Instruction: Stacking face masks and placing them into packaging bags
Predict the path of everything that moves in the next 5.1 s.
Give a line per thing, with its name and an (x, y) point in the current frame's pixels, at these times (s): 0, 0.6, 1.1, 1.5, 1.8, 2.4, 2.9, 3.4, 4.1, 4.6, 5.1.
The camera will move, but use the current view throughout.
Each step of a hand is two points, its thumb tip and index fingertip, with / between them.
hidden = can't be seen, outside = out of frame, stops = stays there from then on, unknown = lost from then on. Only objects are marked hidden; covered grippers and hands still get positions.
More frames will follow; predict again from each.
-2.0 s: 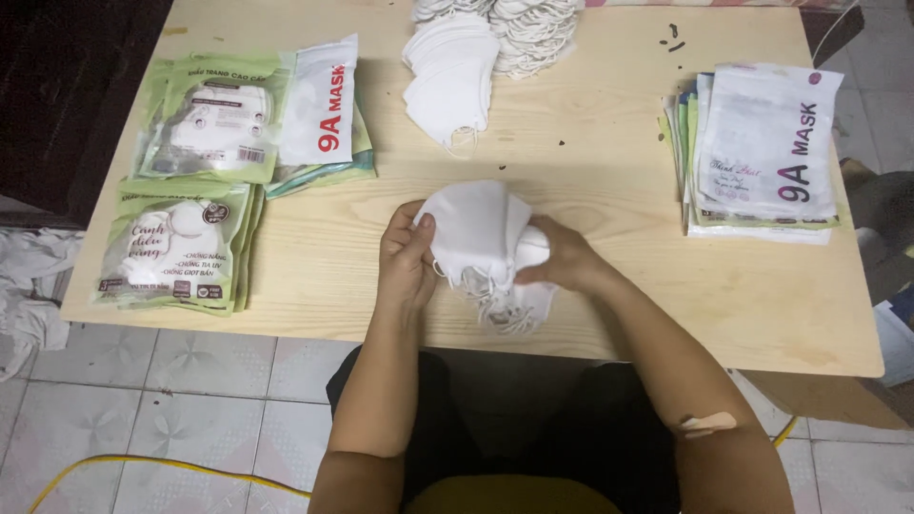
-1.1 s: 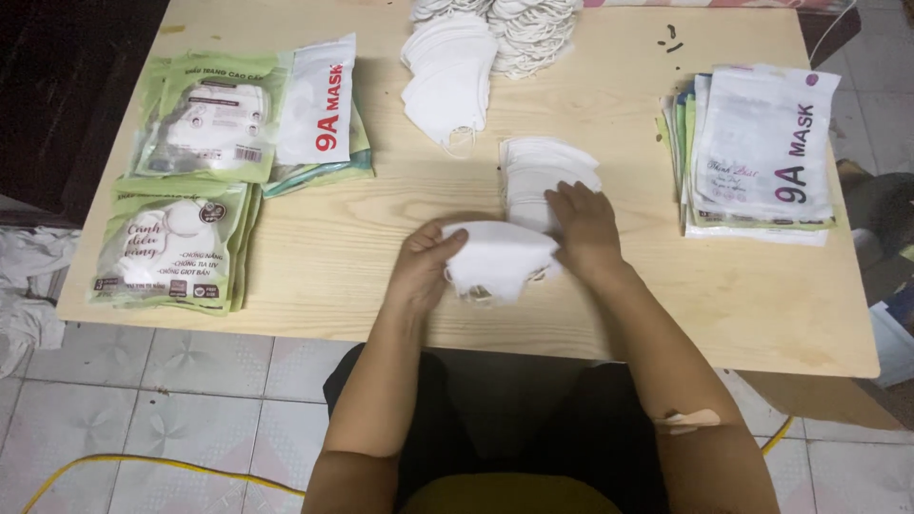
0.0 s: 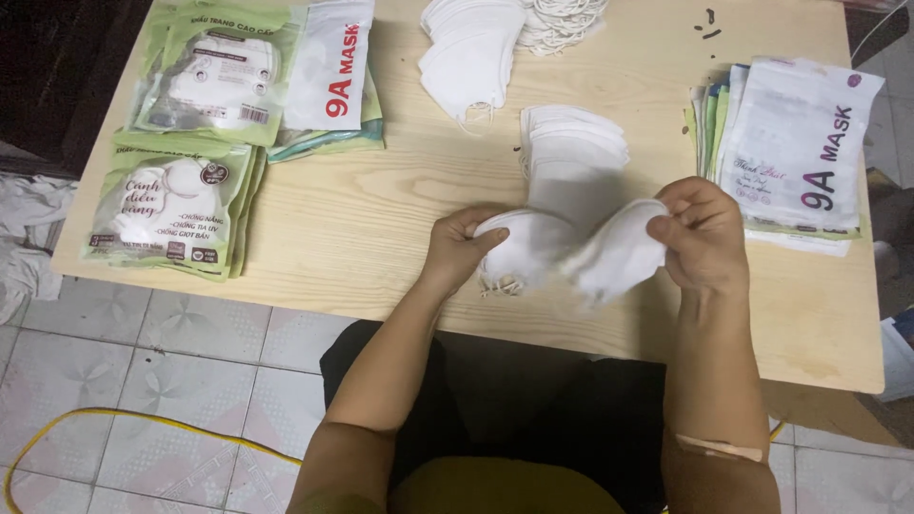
stack of white face masks: (523, 248) (525, 259) (522, 256) (521, 263) (514, 234) (517, 227) (525, 239) (516, 226) (524, 238) (482, 206) (492, 221)
left hand: (512, 225)/(505, 206) (505, 224)/(512, 216) (496, 216)/(511, 213) (501, 213)/(515, 204) (487, 210)/(490, 203) (488, 198)/(500, 195) (510, 215)/(520, 211) (498, 208)/(506, 202) (536, 237)/(522, 209) (465, 209)/(402, 145) (473, 209)/(479, 189)
right hand: (644, 223)/(661, 199) (545, 235)/(551, 224) (539, 232)/(547, 218) (525, 233)/(529, 213) (577, 197)/(563, 192) (568, 219)/(565, 212) (572, 215)/(569, 199) (699, 182)/(706, 176) (544, 207)/(565, 179) (577, 195)/(595, 170) (613, 182)/(628, 171)

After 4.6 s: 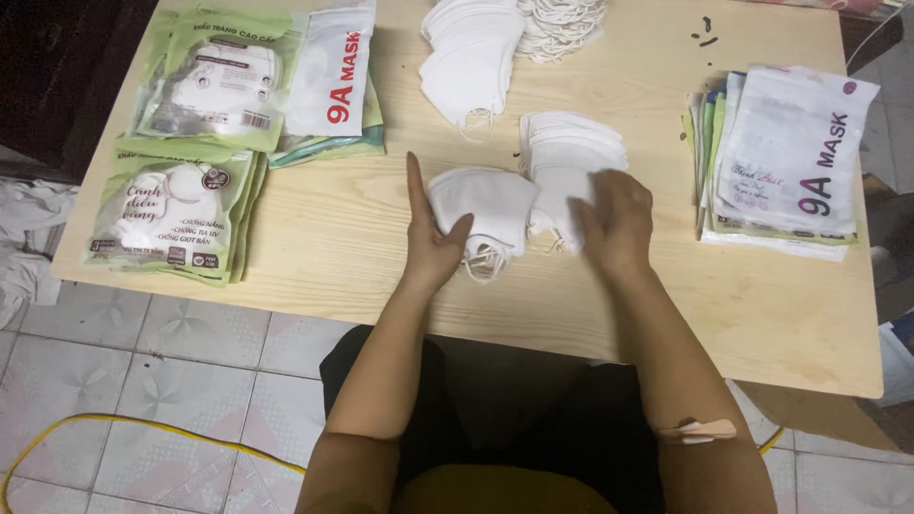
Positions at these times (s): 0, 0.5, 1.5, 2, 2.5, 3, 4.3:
stack of white face masks: (483, 210) (492, 225) (509, 248) (520, 254) (524, 251) (517, 246) (506, 240)
left hand: (466, 213)/(403, 150) (474, 213)/(480, 193) (486, 210)/(501, 209) (502, 223)/(507, 212) (501, 222)/(505, 206) (480, 207)/(492, 202) (481, 207)/(488, 199)
right hand: (577, 199)/(595, 174) (613, 186)/(628, 176) (577, 206)/(578, 194) (550, 217)/(552, 207) (588, 187)/(606, 159) (564, 205)/(568, 199) (575, 215)/(576, 202)

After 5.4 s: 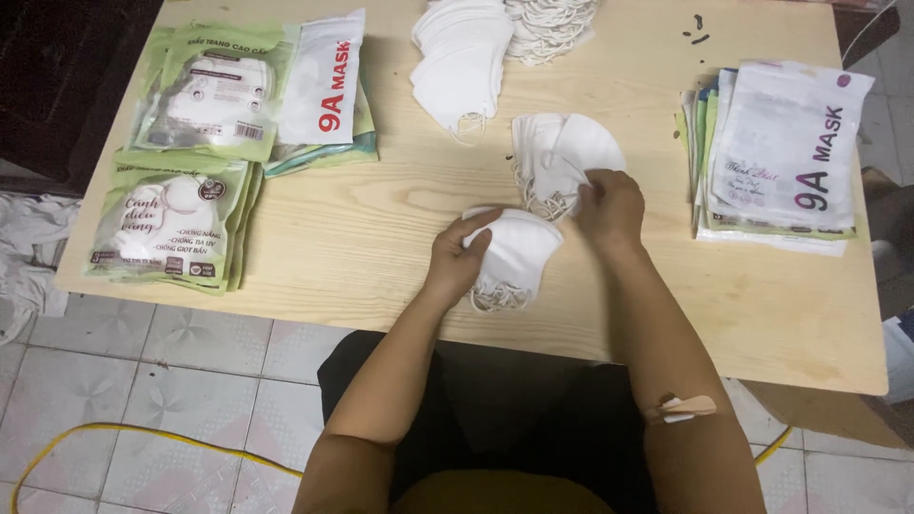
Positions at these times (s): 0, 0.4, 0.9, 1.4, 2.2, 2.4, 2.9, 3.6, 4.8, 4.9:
stack of white face masks: (511, 253) (502, 248) (495, 266) (513, 248) (522, 253) (521, 263) (514, 282) (521, 269) (496, 276) (493, 275)
left hand: (490, 231)/(497, 209) (475, 210)/(479, 202) (480, 237)/(468, 201) (456, 213)/(468, 204) (463, 225)/(466, 197) (471, 225)/(477, 205) (509, 256)/(513, 245) (517, 284)/(502, 225) (474, 207)/(494, 214) (474, 207)/(498, 215)
right hand: (584, 187)/(588, 176) (562, 232)/(564, 211) (532, 287)/(519, 233) (518, 287)/(538, 230) (510, 278)/(533, 242) (525, 275)/(540, 245) (533, 271)/(533, 256) (538, 277)/(536, 249) (528, 280)/(519, 256) (525, 280)/(516, 256)

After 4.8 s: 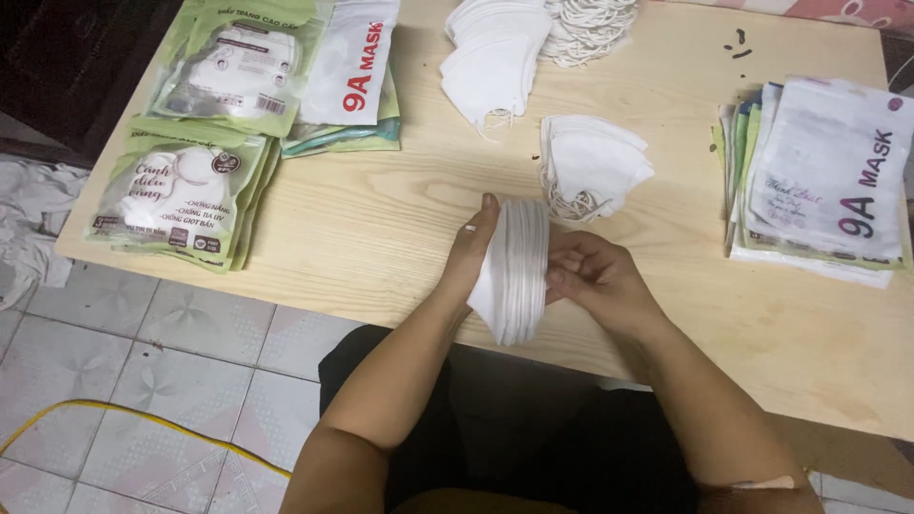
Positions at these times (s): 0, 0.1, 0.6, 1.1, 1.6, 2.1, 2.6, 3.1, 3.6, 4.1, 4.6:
right hand: (548, 276)/(539, 250) (545, 276)/(536, 250) (557, 268)/(540, 253) (547, 277)/(553, 239) (551, 271)/(557, 226) (557, 270)/(554, 240) (545, 280)/(548, 246) (555, 272)/(549, 242) (555, 271)/(542, 245) (550, 271)/(541, 240) (552, 271)/(553, 231)

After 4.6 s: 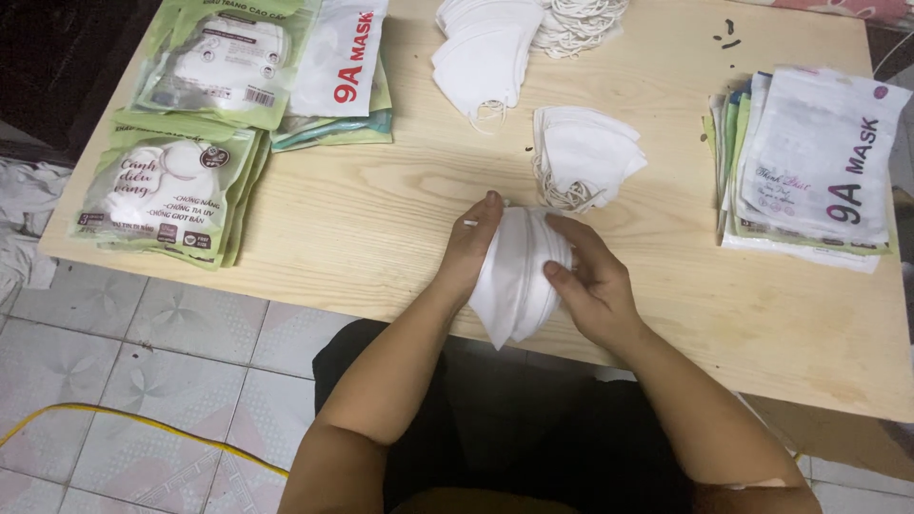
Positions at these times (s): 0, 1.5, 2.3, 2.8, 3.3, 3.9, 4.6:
stack of white face masks: (518, 273) (556, 245) (429, 169) (378, 170) (467, 189) (611, 265) (679, 222)
white 9A MASK bag with purple lettering: (824, 153) (824, 153) (827, 159) (625, 264) (479, 288) (479, 288) (475, 258)
left hand: (495, 197)/(511, 216) (538, 265)/(536, 232) (445, 201)/(436, 174) (401, 192)/(403, 184) (467, 240)/(465, 209) (579, 288)/(562, 251) (527, 282)/(530, 237)
right hand: (551, 262)/(551, 222) (571, 272)/(576, 227) (760, 240)/(758, 222) (554, 220)/(547, 183) (542, 248)/(535, 156) (626, 265)/(640, 206) (672, 247)/(695, 202)

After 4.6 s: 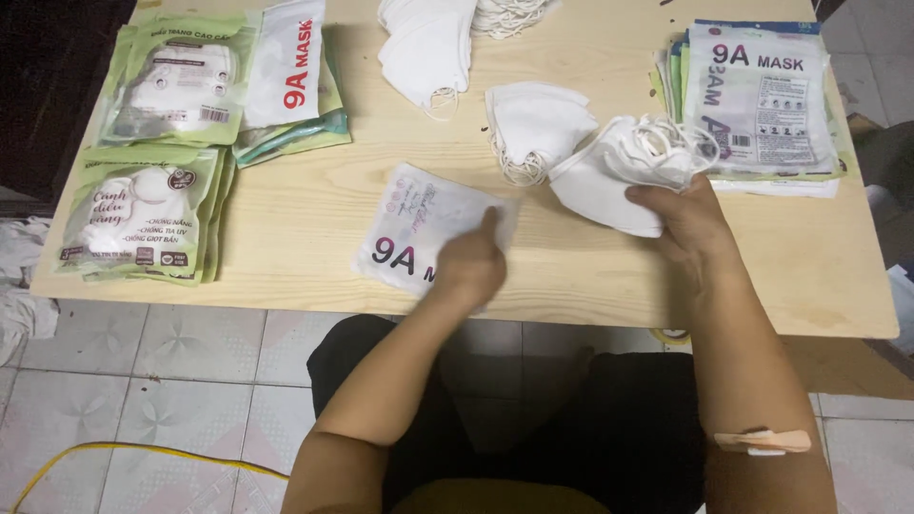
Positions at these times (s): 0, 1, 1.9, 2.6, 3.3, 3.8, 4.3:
stack of white face masks: (628, 174) (520, 228) (506, 230) (501, 239) hidden hidden hidden
white 9A MASK bag with purple lettering: (433, 236) (408, 249) (421, 243) (428, 239) (454, 258) (493, 269) (508, 237)
left hand: (494, 256)/(493, 213) (474, 238)/(473, 236) (461, 218)/(462, 216) (483, 232)/(481, 229) (533, 267)/(521, 246) (470, 223)/(474, 224) (469, 195)/(466, 204)
right hand: (624, 199)/(641, 153) (519, 244)/(520, 215) (504, 249)/(502, 219) (485, 254)/(477, 228) (497, 247)/(492, 237) (511, 236)/(508, 207) (535, 194)/(535, 187)

